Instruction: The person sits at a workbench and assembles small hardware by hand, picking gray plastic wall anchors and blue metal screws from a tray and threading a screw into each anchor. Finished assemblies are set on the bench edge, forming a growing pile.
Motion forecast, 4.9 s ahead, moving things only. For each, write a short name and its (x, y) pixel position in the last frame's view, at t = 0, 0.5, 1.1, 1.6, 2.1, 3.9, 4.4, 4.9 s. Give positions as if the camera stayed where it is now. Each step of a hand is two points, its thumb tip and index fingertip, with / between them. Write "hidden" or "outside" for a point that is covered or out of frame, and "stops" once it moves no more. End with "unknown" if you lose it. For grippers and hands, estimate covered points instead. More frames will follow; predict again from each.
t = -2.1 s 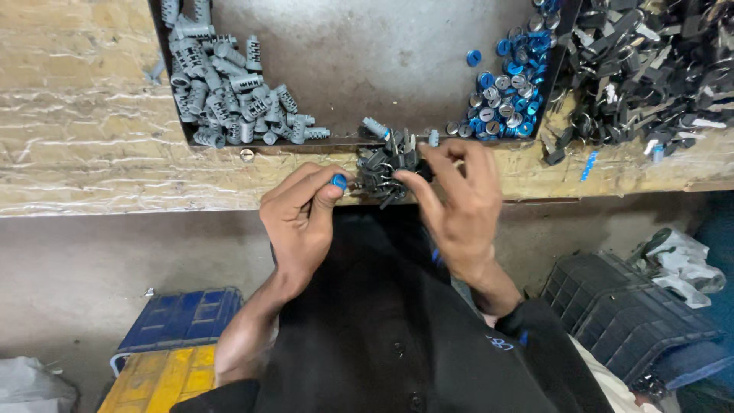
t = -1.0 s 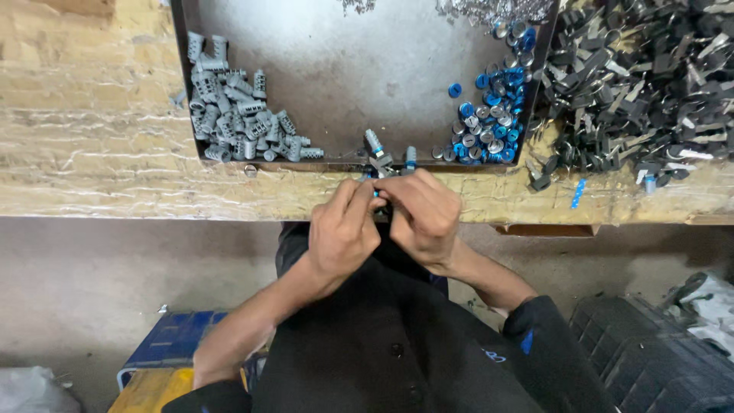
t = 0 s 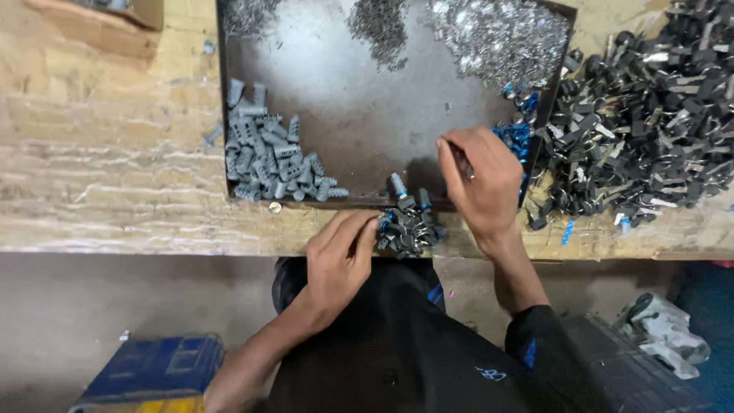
tiny metal shutter piece: (443, 140) (351, 236) hidden hidden (395, 242) hidden hidden hidden
left hand: (376, 223)/(374, 211) (347, 229)/(358, 232) (315, 212)/(315, 210) (310, 211)/(310, 211) (384, 243)/(390, 246) (343, 220)/(344, 221) (332, 211)/(329, 209) (335, 210)/(331, 207)
right hand: (443, 143)/(449, 142) (377, 252)/(361, 240) (397, 87)/(374, 72) (392, 95)/(387, 87) (403, 241)/(401, 241) (333, 118)/(332, 110) unknown

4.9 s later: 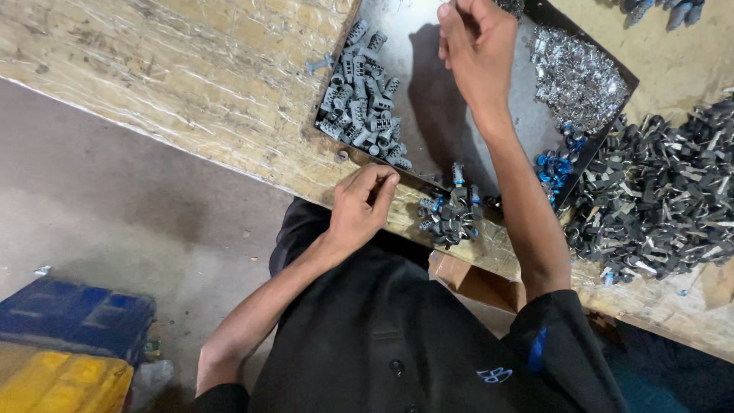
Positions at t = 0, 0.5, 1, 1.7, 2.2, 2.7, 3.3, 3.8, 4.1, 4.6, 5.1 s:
gray slotted lock cylinder: hidden hidden hidden hidden (426, 66) (433, 217) (449, 232) (449, 230) (433, 238) (379, 199) (392, 198)
tiny metal shutter piece: hidden (427, 203) (440, 224) hidden hidden (424, 210) (447, 226) hidden hidden hidden hidden
left hand: (395, 178)/(391, 175) (416, 202)/(424, 207) (427, 221)/(434, 223) (395, 195)/(400, 200) (394, 182)/(392, 188) (414, 210)/(420, 224) (442, 225)/(437, 233) (448, 224)/(451, 216) (428, 240)/(426, 230) (376, 197)/(378, 189) (394, 196)/(391, 189)
right hand: outside (422, 212)/(433, 209) (445, 229)/(456, 229) (450, 147)/(447, 136) (424, 68)/(413, 43) (435, 218)/(444, 207) (441, 241)/(461, 223) (439, 238)/(457, 225) (416, 257)/(438, 241) (505, 157)/(509, 141) (514, 153)/(521, 139)

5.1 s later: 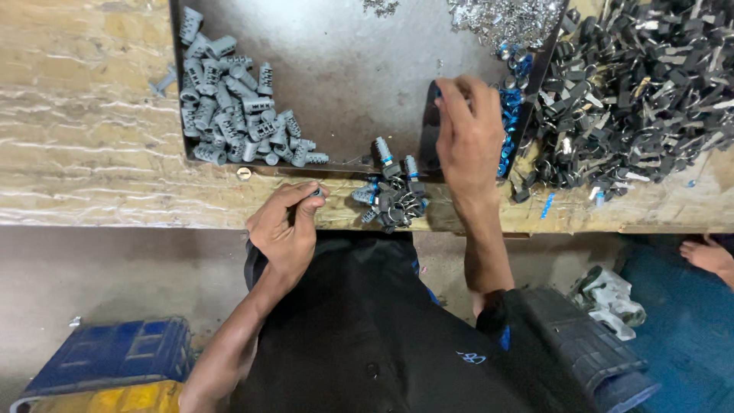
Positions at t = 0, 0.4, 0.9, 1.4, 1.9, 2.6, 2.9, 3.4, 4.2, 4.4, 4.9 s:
bunch of black-headed keys: (395, 200) (395, 200) (395, 200) (395, 200) (390, 190) (396, 203) (399, 202) (415, 196) (417, 215) stops
gray slotted lock cylinder: (318, 194) (351, 215) (387, 288) (384, 249) (334, 208) (354, 206) (356, 209) (368, 210) (385, 216) stops
blue metal cap: (453, 115) (451, 117) (390, 273) (385, 244) (335, 206) (356, 204) (357, 207) (370, 207) (388, 213) stops
left hand: (319, 191)/(313, 185) (350, 212)/(345, 205) (391, 271)/(383, 264) (380, 246)/(391, 244) (331, 205)/(334, 198) (355, 202)/(355, 196) (355, 204)/(358, 200) (369, 207)/(369, 199) (385, 216)/(390, 209) (386, 215)/(390, 205) (377, 221)/(389, 206)
right hand: (444, 98)/(446, 80) (454, 123)/(456, 116) (399, 274)/(402, 261) (379, 261)/(386, 247) (379, 216)/(383, 197) (454, 216)/(467, 202) (409, 227)/(440, 199) (478, 203)/(502, 184) (450, 226)/(437, 215) (433, 220)/(432, 213) (423, 211)/(425, 212)

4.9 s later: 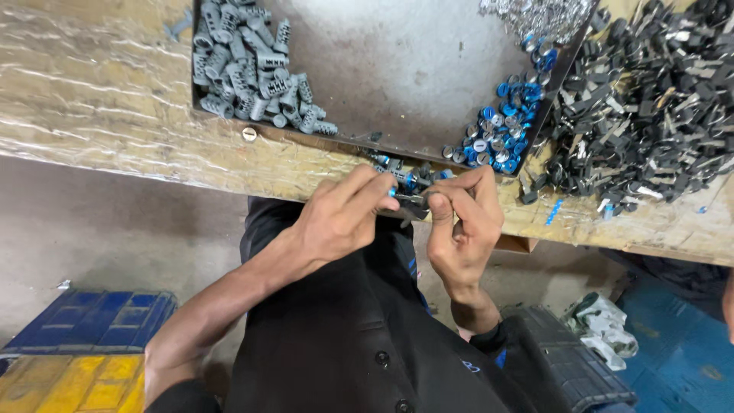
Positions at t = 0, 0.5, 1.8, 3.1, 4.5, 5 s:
bunch of black-headed keys: (413, 193) (412, 174) (393, 174) stops
left hand: (377, 199)/(390, 182) (393, 196)/(407, 169) (343, 174)/(349, 175) (378, 211)/(374, 216) (320, 144)/(315, 144) (321, 135)/(315, 138)
right hand: (425, 192)/(427, 194) (420, 189)/(421, 177) (438, 67)/(434, 55) (384, 214)/(392, 213) unknown

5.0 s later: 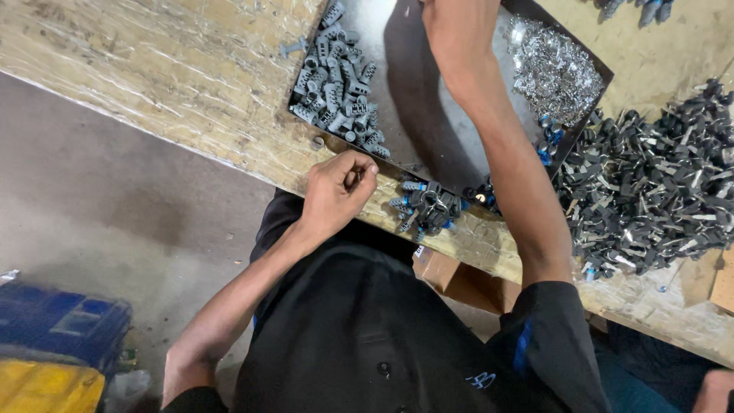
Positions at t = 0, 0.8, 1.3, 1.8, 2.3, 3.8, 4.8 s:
tiny metal shutter piece: hidden (397, 183) (405, 208) (417, 226) (408, 219) (399, 212) (388, 202)
left hand: (384, 159)/(377, 160) (383, 181)/(392, 185) (393, 205)/(401, 206) (404, 224)/(412, 224) (396, 216)/(406, 216) (392, 211)/(397, 213) (381, 202)/(388, 206)

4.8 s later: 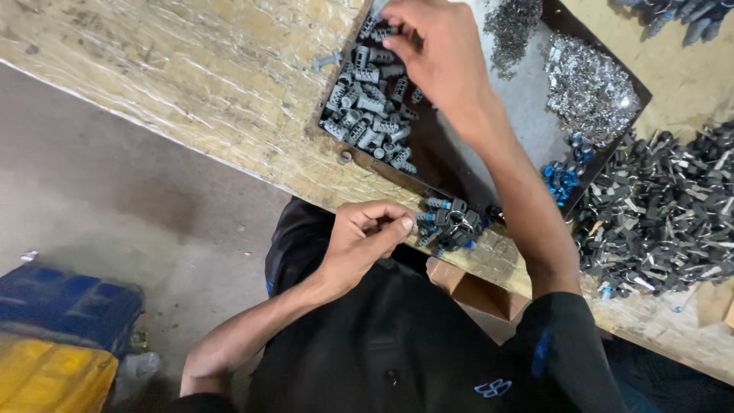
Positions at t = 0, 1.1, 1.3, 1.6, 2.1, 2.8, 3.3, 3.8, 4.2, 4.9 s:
gray slotted lock cylinder: hidden (468, 256) (462, 259) (460, 259) (446, 256) (428, 253) (440, 261) (437, 289) (406, 306) (396, 232)
blue metal cap: hidden hidden hidden hidden hidden (525, 165) (523, 176) (453, 289) (433, 267) (398, 230)
tiny metal shutter piece: (414, 223) (464, 253) (460, 252) hidden hidden hidden hidden hidden hidden hidden
left hand: (407, 223)/(413, 227) (458, 247)/(455, 257) (454, 250)/(449, 256) (457, 256)/(453, 253) (473, 275)/(481, 262) (428, 251)/(427, 245) (443, 258)/(442, 252) (438, 296)/(435, 286) (413, 294)/(414, 285) (404, 232)/(401, 224)
right hand: (384, 29)/outside (469, 260)/(474, 248) (464, 263)/(474, 250) (458, 262)/(470, 252) (459, 271)/(472, 265) (530, 170)/(535, 173) (521, 183)/(526, 179) (454, 286)/(462, 284) (402, 312)/(426, 288) (452, 250)/(444, 232)

